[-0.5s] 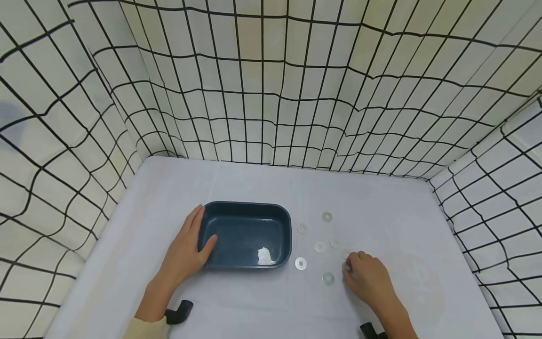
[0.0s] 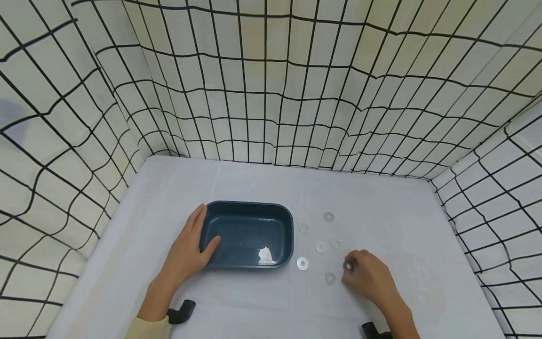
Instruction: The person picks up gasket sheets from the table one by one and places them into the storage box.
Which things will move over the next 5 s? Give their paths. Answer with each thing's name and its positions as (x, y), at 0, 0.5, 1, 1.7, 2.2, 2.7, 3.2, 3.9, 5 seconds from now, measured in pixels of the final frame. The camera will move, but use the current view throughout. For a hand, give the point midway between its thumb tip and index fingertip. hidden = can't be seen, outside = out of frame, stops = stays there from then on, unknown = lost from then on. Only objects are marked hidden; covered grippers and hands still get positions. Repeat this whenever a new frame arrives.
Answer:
silver metal washer: (348, 266) (347, 261) (325, 241) (284, 224) (264, 226) stops
right hand: (335, 265) (334, 260) (311, 242) (271, 225) (253, 224) (252, 225) (275, 216) (310, 244) (313, 248)

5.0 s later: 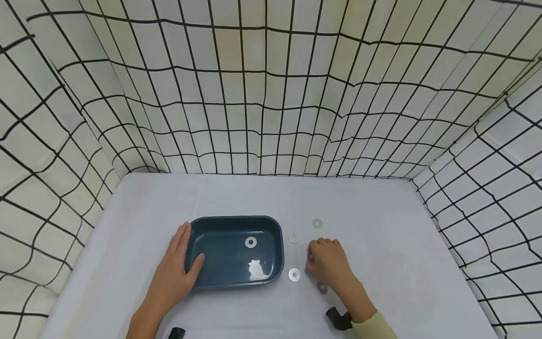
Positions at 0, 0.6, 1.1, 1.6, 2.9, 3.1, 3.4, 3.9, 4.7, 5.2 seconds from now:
silver metal washer: (311, 256) (310, 257) (310, 256) (310, 256) (307, 256) (301, 248) (278, 240) (250, 239) (246, 246) (246, 246)
right hand: (303, 257) (301, 256) (301, 255) (300, 256) (297, 257) (289, 250) (268, 241) (241, 237) (273, 243) (285, 262)

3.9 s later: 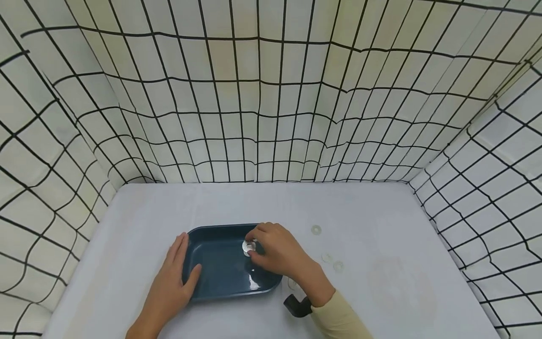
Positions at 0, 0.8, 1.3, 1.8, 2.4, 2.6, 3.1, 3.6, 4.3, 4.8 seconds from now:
silver metal washer: (293, 283) (293, 283) (293, 283) (293, 283) (293, 282) (292, 282) (293, 282) (296, 275) (293, 256) (274, 249)
right hand: (239, 245) (272, 250) (284, 269) (279, 277) (286, 281) (286, 280) (287, 280) (284, 275) (281, 256) (264, 250)

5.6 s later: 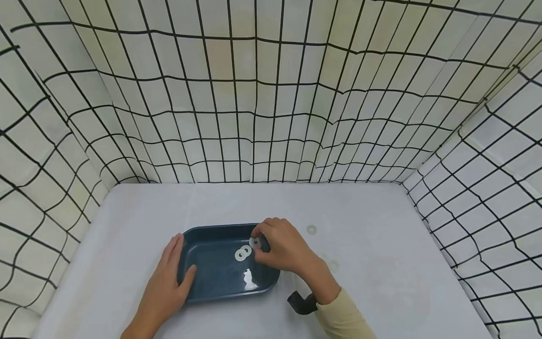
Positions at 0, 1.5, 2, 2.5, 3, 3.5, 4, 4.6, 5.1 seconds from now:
silver metal washer: (255, 243) (229, 246) (227, 242) stops
right hand: (245, 243) (220, 244) (238, 243) (280, 249) (297, 270) (304, 285) (307, 291) stops

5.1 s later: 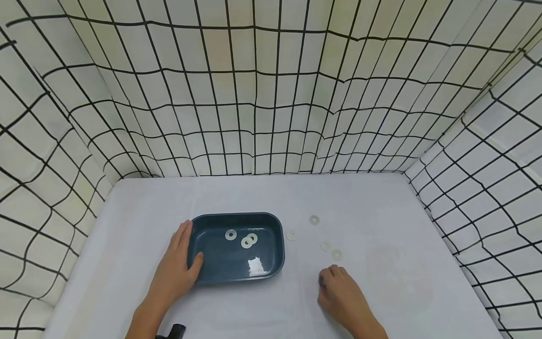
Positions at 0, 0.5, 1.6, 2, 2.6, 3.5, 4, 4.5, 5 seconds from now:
silver metal washer: (322, 282) (315, 269) (264, 235) (258, 233) (241, 251) stops
right hand: (312, 283) (303, 269) (254, 235) (247, 234) (248, 232) (310, 242) (321, 251) (326, 257) (327, 258)

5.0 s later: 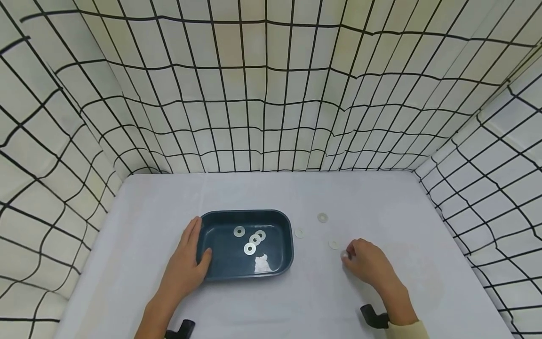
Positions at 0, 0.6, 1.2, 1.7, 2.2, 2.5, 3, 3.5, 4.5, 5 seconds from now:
silver metal washer: (345, 254) (344, 257) (339, 252) (320, 235) (299, 230) (289, 228) (277, 227) (275, 226) (271, 229) (271, 229)
right hand: (335, 256) (336, 258) (327, 251) (308, 237) (288, 232) (278, 229) (266, 227) (265, 225) (300, 220) (319, 235)

